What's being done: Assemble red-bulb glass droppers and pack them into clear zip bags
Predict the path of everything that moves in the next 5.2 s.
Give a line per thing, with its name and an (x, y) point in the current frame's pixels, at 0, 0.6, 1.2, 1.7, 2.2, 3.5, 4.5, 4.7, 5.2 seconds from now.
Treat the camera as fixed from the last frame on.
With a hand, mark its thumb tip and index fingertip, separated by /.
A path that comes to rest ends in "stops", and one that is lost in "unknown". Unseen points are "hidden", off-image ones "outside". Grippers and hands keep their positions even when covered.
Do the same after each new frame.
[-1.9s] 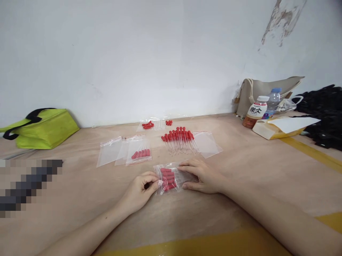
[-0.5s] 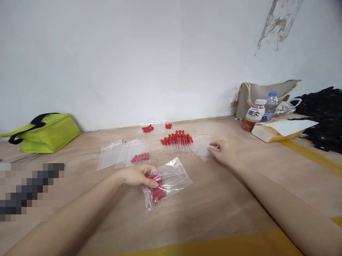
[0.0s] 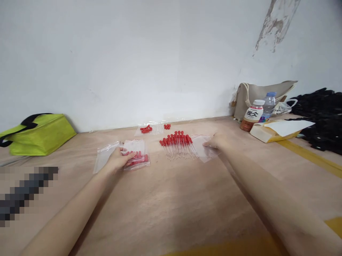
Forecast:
clear zip bag: (204, 147) (209, 139) (180, 184) (187, 187) (187, 186) (188, 182) (185, 181) stops
red-bulb glass dropper: hidden hidden hidden hidden hidden (166, 148) (170, 184) (177, 186) (180, 185)
left hand: (138, 151)/(129, 150) (145, 164)/(139, 153) (159, 188)/(162, 182) (163, 197)/(172, 190) (170, 202)/(182, 189) (165, 132)/(163, 130) (162, 180)/(158, 178) (171, 185)/(168, 183) (167, 190)/(166, 186)
right hand: (202, 142)/(209, 139) (220, 131)/(218, 133) (187, 208)/(179, 194) (189, 201)/(178, 176) (188, 200)/(178, 176) (191, 198)/(184, 167) (188, 196)/(182, 167) (187, 197)/(180, 168) (197, 195)/(187, 164)

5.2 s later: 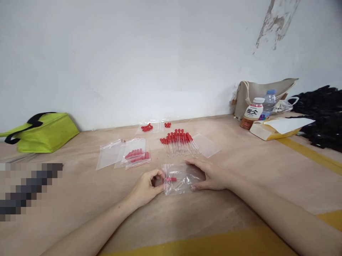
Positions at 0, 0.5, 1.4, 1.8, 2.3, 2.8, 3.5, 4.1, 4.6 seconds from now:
red-bulb glass dropper: (179, 179) (184, 178) (181, 173) stops
red-bulb glass dropper: hidden hidden hidden (143, 162) (151, 164) (173, 169) (178, 169) stops
red-bulb glass dropper: hidden hidden hidden hidden hidden hidden (165, 146) (159, 145) (143, 166)
left hand: (167, 185)/(165, 182) (167, 186)/(172, 178) unknown

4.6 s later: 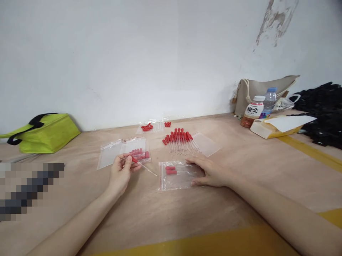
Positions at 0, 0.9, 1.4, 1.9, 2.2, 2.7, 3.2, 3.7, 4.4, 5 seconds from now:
red-bulb glass dropper: (143, 166) (179, 177) stops
red-bulb glass dropper: hidden hidden (167, 146) (164, 146) (142, 156) (144, 166) (147, 167) (146, 165) (169, 176) (175, 176)
left hand: (133, 155)/(130, 155) (165, 180)/(162, 177) (161, 150)/(158, 150) (163, 136)/(162, 139) (131, 148)/(130, 145) (134, 160)/(134, 158) (136, 162)/(136, 161) (134, 161)/(135, 160) (158, 178)/(158, 175) (162, 175)/(161, 179)

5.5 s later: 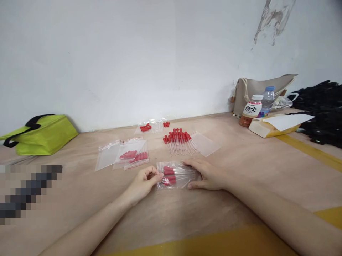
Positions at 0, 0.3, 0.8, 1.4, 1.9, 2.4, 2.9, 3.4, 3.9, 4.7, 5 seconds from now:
clear zip bag: (178, 174) (177, 173) (177, 174) (177, 174) (177, 174) (178, 174) (178, 173) (177, 174) (177, 175) (173, 176) (170, 182)
red-bulb glass dropper: hidden (167, 146) (168, 142) (154, 135) (139, 167) (145, 169) (149, 172) (168, 175) (176, 178) hidden hidden
left hand: (164, 174)/(158, 180) (156, 165)/(152, 170) (172, 132)/(168, 134) (149, 125)/(152, 126) (130, 158)/(128, 158) (140, 163)/(137, 161) (147, 172)/(143, 170) (159, 177)/(158, 171) (166, 188)/(161, 170) (153, 176)/(150, 170) (160, 175)/(154, 166)
right hand: (191, 189)/(182, 164) (191, 189)/(183, 163) (191, 189)/(183, 164) (192, 189)/(183, 164) (192, 188)/(184, 164) (192, 188)/(184, 164) (191, 188)/(183, 164) (191, 189)/(183, 165) (190, 188)/(182, 165) (190, 192)/(181, 171) (188, 194)/(179, 174)

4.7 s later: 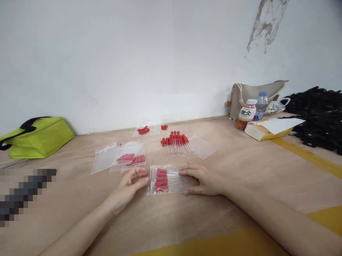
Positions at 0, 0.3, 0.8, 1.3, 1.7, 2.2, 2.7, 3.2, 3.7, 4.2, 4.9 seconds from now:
clear zip bag: (170, 179) (167, 186) (163, 185) (136, 154) (140, 155) stops
clear zip bag: (202, 147) (202, 147) (202, 147) (202, 147) (200, 147) (201, 148) (206, 144) (207, 142) (195, 184) (189, 186) (185, 184)
left hand: (150, 179)/(147, 173) (157, 178)/(151, 169) (157, 182)/(151, 182) (138, 148)/(136, 149) (151, 157)/(150, 151) (200, 154)/(199, 148) (199, 155)/(197, 147) (193, 152)/(192, 147) (166, 184)/(172, 180) (173, 210)/(184, 195) (176, 200)/(184, 185)
right hand: (187, 195)/(178, 174) (185, 197)/(176, 176) (185, 194)/(176, 174) (203, 151)/(201, 146) (200, 153)/(199, 150) (204, 151)/(211, 141) (217, 141)/(217, 142) (221, 140)/(222, 137) (197, 173)/(193, 158) (199, 205)/(180, 176) (193, 201)/(181, 170)

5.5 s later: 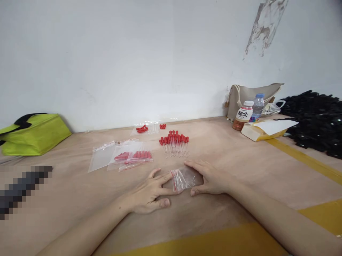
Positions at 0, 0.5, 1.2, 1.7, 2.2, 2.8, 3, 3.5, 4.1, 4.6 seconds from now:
red-bulb glass dropper: hidden hidden (171, 139) (147, 160) (159, 168) (182, 174) (184, 175) (181, 172) stops
red-bulb glass dropper: hidden hidden hidden hidden hidden hidden hidden (171, 138) (175, 135) (146, 167)
left hand: (171, 204)/(183, 191) (164, 149)/(162, 151) (174, 126)/(173, 128) (140, 148)/(139, 152) (149, 162)/(149, 166) (172, 176)/(169, 172) (175, 178)/(168, 176) (168, 143)/(168, 140) (175, 122)/(173, 126) (138, 158)/(136, 161)

